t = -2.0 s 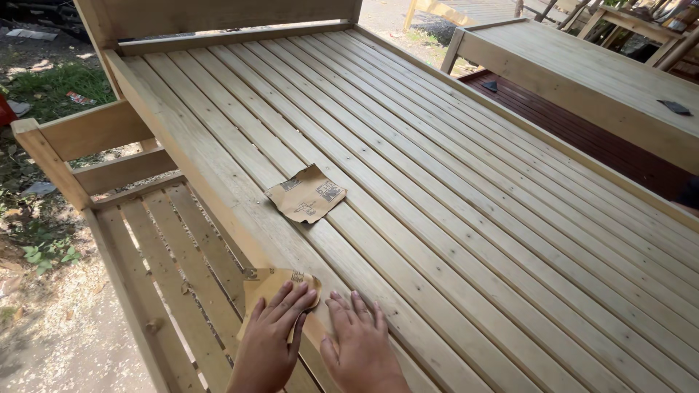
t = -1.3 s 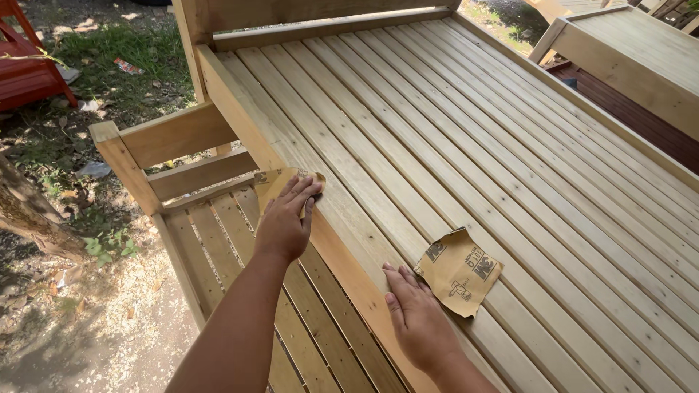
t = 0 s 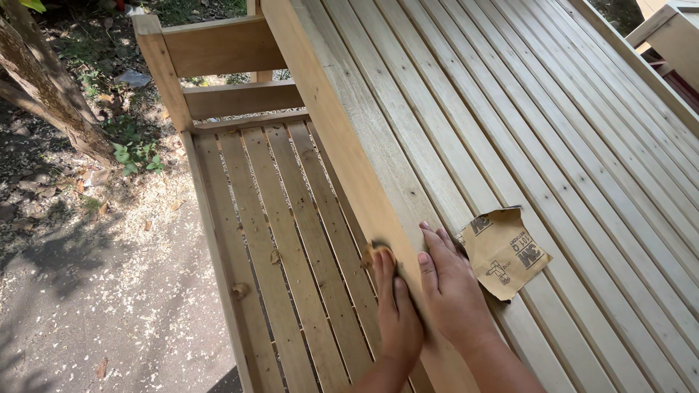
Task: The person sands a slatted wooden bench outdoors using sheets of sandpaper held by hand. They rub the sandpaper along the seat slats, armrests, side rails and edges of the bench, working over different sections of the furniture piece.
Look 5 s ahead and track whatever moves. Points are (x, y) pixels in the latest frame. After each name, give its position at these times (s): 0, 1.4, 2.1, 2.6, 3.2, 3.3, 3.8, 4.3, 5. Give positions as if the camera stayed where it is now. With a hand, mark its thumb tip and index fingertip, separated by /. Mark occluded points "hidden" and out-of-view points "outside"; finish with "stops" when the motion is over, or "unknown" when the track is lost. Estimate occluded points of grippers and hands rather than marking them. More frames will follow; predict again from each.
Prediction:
folded sandpaper sheet, black with tan back: (378, 254) (322, 117) outside (274, 11) outside (263, 34) (283, 26) (268, 30) (280, 64)
left hand: (397, 281)/(386, 255) (349, 142)/(357, 128) (284, 9)/(291, 2) (300, 24)/(290, 4) (284, 13)/(286, 14) (305, 50)/(308, 48) (282, 47)/(287, 32) (273, 23)/(272, 15) (285, 68)/(283, 61)
right hand: (422, 254)/(424, 226) (401, 261)/(411, 239) (322, 107)/(341, 96) (320, 106)/(337, 98) (314, 107)/(333, 97) (313, 109)/(331, 99) (312, 103)/(329, 96) (320, 102)/(335, 94) (325, 100)/(342, 91)

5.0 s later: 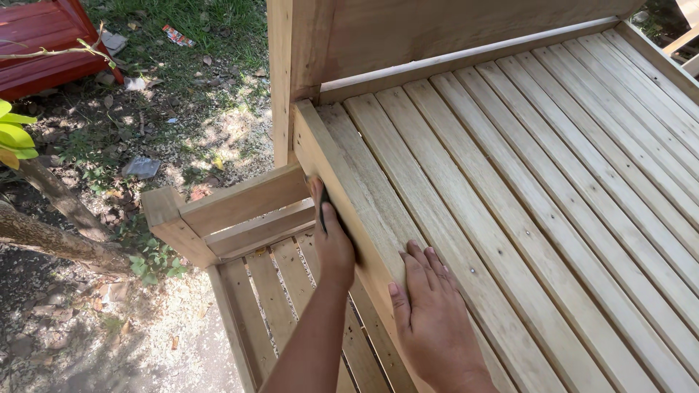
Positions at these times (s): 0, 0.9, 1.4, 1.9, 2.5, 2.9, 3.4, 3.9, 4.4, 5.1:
folded sandpaper sheet, black with tan back: (318, 196) (339, 225) (375, 287) outside outside (438, 391) (399, 318) (313, 181) (305, 148) (304, 140)
left hand: (326, 207)/(320, 186) (359, 246)/(342, 216) (390, 299)/(371, 266) outside outside outside/(462, 382) (432, 353)/(412, 312) (313, 174)/(314, 167) (305, 143)/(313, 148) (309, 142)/(300, 128)
right hand: (395, 283)/(410, 253) (395, 277)/(408, 248) (457, 373)/(461, 320) outside/(498, 370) outside/(488, 356) outside/(487, 356) outside/(483, 359) (377, 246)/(388, 210) (354, 211)/(366, 181) (354, 213)/(366, 183)

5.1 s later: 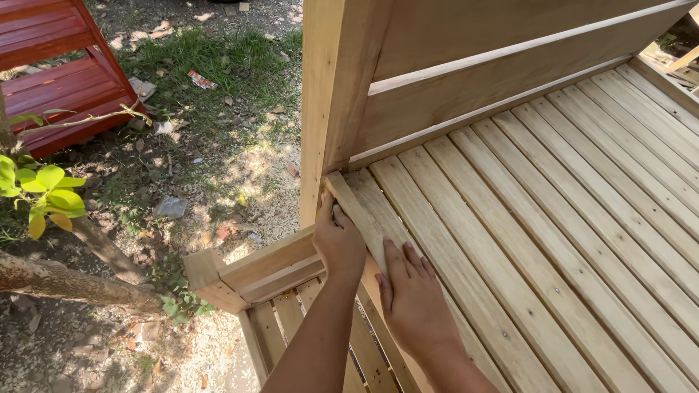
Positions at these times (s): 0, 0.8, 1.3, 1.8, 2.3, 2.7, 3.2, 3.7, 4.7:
folded sandpaper sheet, black with tan back: (329, 199) (328, 197) (348, 228) (337, 212) (332, 202) (356, 264) (335, 230) (338, 239) (330, 211)
left hand: (334, 202)/(325, 187) (335, 210)/(333, 201) (349, 229)/(343, 211) (341, 221)/(335, 207) (332, 210)/(327, 206) (370, 268)/(368, 261) (339, 220)/(347, 224) (336, 228)/(347, 233) (339, 214)/(342, 201)

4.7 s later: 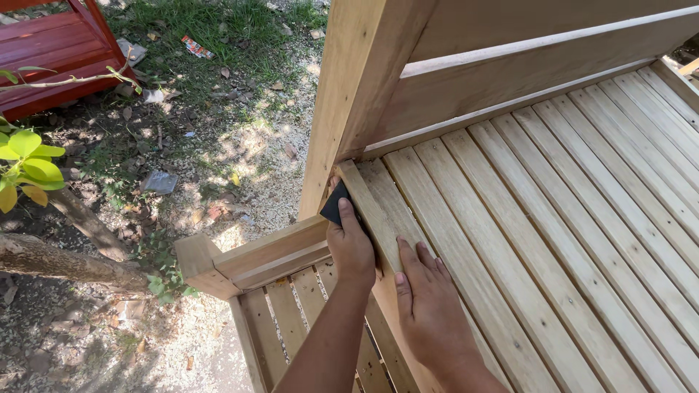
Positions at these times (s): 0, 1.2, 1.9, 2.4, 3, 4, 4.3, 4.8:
folded sandpaper sheet, black with tan back: (335, 204) (346, 175) outside (380, 283) (404, 324) (365, 282) (361, 273) (367, 299)
left hand: (345, 209)/(348, 194) (349, 190)/(350, 178) outside (404, 310)/(417, 290) (415, 353)/(431, 326) (386, 279)/(372, 250) (373, 273)/(365, 247) (372, 283)/(364, 258)
right hand: (400, 275)/(405, 240) (401, 291)/(403, 260) outside/(522, 382) (489, 374)/(482, 341) (455, 330)/(458, 299) (380, 261)/(392, 230) stops

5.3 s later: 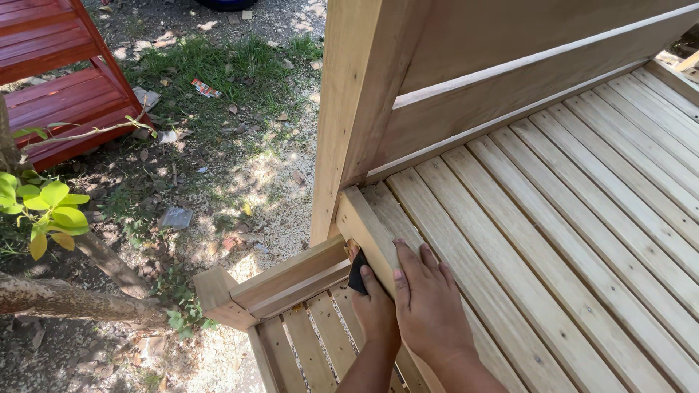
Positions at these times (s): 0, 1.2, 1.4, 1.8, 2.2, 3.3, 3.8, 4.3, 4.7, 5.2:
folded sandpaper sheet, black with tan back: (357, 270) (368, 269) (360, 239) (354, 235) (325, 244) (321, 201) (275, 207) (266, 244) (259, 277) (321, 239)
left hand: (361, 255)/(359, 237) (385, 266)/(365, 242) (398, 254)/(343, 224) (393, 255)/(342, 222) (321, 235)/(330, 222) (313, 196)/(336, 195) (268, 180)/(277, 184) (275, 236)/(273, 245) (295, 207)/(293, 207) (311, 219)/(328, 204)
right hand: (398, 272)/(400, 241) (410, 311)/(403, 263) (419, 349)/(414, 277) (415, 347)/(412, 273) (393, 313)/(402, 261) (370, 227)/(379, 220) (314, 267)/(321, 254) (257, 282)/(287, 263) (272, 284)/(269, 284) (300, 247)/(301, 254)

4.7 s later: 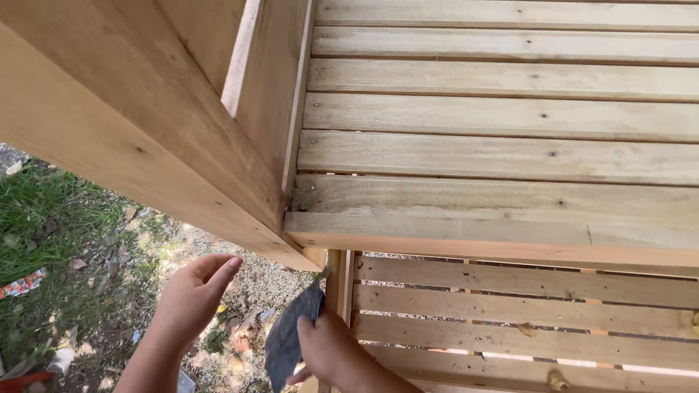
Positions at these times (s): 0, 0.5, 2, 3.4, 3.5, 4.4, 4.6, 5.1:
folded sandpaper sheet, black with tan back: (289, 333) (291, 250) (307, 255) (299, 268) (308, 268) (276, 270) (242, 276) (239, 294)
left hand: (239, 259)/(237, 259) (264, 250)/(258, 222) (272, 245)/(259, 219) (258, 242)/(255, 220) (258, 246)/(254, 225) (278, 319)/(262, 272) (233, 294)/(233, 271) (297, 315)/(236, 294)
right hand: (305, 323)/(302, 325) (287, 278)/(294, 279) (300, 277)/(302, 273) (292, 287)/(302, 267) (298, 287)/(311, 268) (269, 291)/(264, 291) (233, 301)/(242, 283) (252, 309)/(261, 310)

